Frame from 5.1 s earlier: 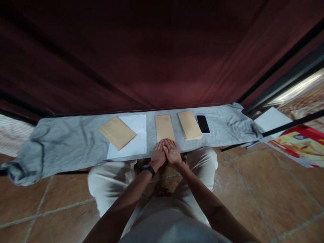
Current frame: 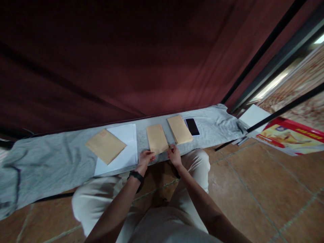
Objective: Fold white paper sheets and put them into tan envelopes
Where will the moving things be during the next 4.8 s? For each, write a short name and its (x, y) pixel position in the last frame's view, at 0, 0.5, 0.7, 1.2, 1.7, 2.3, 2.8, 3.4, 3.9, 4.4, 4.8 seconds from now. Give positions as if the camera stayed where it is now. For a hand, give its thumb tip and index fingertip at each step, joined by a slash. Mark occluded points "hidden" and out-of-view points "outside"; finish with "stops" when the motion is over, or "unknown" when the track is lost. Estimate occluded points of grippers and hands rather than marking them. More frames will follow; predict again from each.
tan envelope: (157, 138) (157, 138) (157, 138) (157, 138) (157, 138) (157, 138) (156, 136) (150, 132) (158, 140) (158, 142) (156, 139)
left hand: (157, 152)/(153, 152) (155, 155)/(155, 153) (162, 161)/(161, 152) (160, 164)/(158, 154) (160, 164)/(160, 154) (158, 157)/(161, 153) (159, 153)/(160, 148) (151, 144)/(149, 141) (157, 150)/(153, 153) (153, 153)/(149, 156) (157, 151)/(153, 152)

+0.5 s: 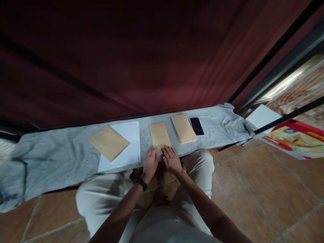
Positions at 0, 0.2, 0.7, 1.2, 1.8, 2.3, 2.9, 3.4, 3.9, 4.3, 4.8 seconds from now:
tan envelope: (160, 136) (160, 137) (160, 137) (160, 137) (160, 136) (160, 135) (153, 131) (161, 139) (161, 141) (160, 137) (159, 138)
left hand: (158, 154)/(158, 152) (165, 160)/(165, 151) (163, 163)/(161, 153) (163, 163)/(163, 153) (160, 156)/(164, 152) (163, 152)/(163, 147) (155, 143)/(152, 140) (160, 149)/(156, 152) (156, 152)/(152, 155) (160, 150)/(156, 151) (159, 150)/(155, 152)
right hand: (163, 158)/(162, 149) (165, 158)/(163, 150) (169, 158)/(168, 149) (167, 159)/(166, 150) (172, 152)/(170, 146) (172, 146)/(170, 143) (164, 146)/(163, 146) (161, 152)/(163, 153) (163, 153)/(166, 154) (163, 150)/(166, 151) (162, 150)/(165, 151)

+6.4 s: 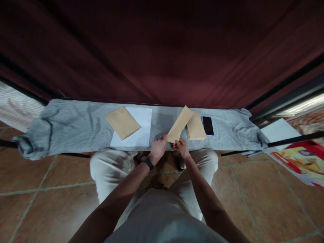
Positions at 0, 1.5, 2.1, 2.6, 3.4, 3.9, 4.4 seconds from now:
tan envelope: (180, 125) (187, 127) (184, 113) (190, 119) (196, 123) stops
left hand: (165, 141)/(166, 139) (168, 141)/(171, 138) (182, 135)/(181, 130) (190, 133)/(188, 131) (192, 132)/(190, 129) (190, 132)/(188, 127) unknown
right hand: (175, 139)/(176, 142) (177, 142)/(179, 136) (180, 135)/(178, 133) (198, 134)/(198, 137) (204, 135)/(203, 133) stops

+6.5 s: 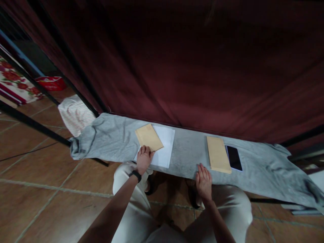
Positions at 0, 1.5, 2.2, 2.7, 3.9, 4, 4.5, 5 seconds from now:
white paper sheet: (159, 147) (159, 147) (159, 146) (161, 145) (190, 151) stops
left hand: (153, 153)/(150, 148) (154, 151)/(150, 147) (154, 151)/(151, 148) (151, 151)/(153, 149) (172, 158)/(179, 156) (171, 158)/(179, 158) (176, 156)/(180, 154) (189, 158)/(189, 149)
right hand: (198, 175)/(197, 166) (198, 174)/(197, 166) (167, 157)/(165, 158) (170, 154)/(169, 155) (203, 165)/(204, 167) (203, 165)/(204, 167) (204, 166)/(204, 168) (191, 150)/(188, 146)

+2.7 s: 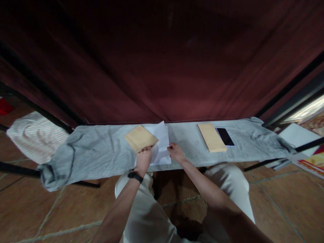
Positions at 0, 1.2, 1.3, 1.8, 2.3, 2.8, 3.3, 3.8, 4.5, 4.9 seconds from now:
white paper sheet: (157, 143) (187, 141) stops
left hand: (148, 152)/(150, 150) (171, 153)/(178, 149) (171, 154)/(178, 151) (175, 150)/(178, 148) (188, 149)/(185, 140) (188, 148)/(186, 140) (189, 150)/(188, 144) (190, 155)/(192, 146) (191, 154)/(192, 148) (187, 152)/(185, 142)
right hand: (169, 149)/(168, 150) (202, 151)/(203, 152) (202, 151)/(203, 153) (203, 152)/(203, 154) (188, 140)/(184, 137) (182, 133)/(181, 128) (180, 134)/(175, 132) (173, 137)/(169, 133) (187, 139)/(185, 134) (190, 139)/(190, 133)

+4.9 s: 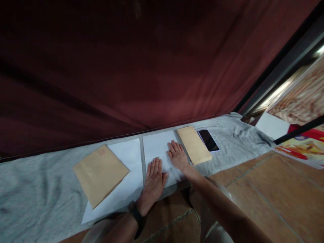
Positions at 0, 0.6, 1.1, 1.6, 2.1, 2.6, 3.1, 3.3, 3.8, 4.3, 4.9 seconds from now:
left hand: (166, 174)/(162, 160) (162, 164)/(152, 154) (169, 176)/(164, 164) (169, 163)/(162, 152) (163, 157)/(160, 148) (162, 157)/(155, 150) (179, 144)/(174, 139) (179, 142)/(175, 137) (169, 139)/(169, 134) (158, 168)/(153, 159) (164, 189)/(165, 175)
right hand: (169, 152)/(169, 144) (168, 153)/(169, 144) (169, 152)/(169, 144) (169, 152)/(169, 144) (167, 155)/(168, 147) (170, 159)/(171, 150) (170, 161)/(170, 151) (169, 161)/(171, 152) (170, 160)/(171, 149) (170, 161)/(172, 150) (172, 164)/(170, 155)

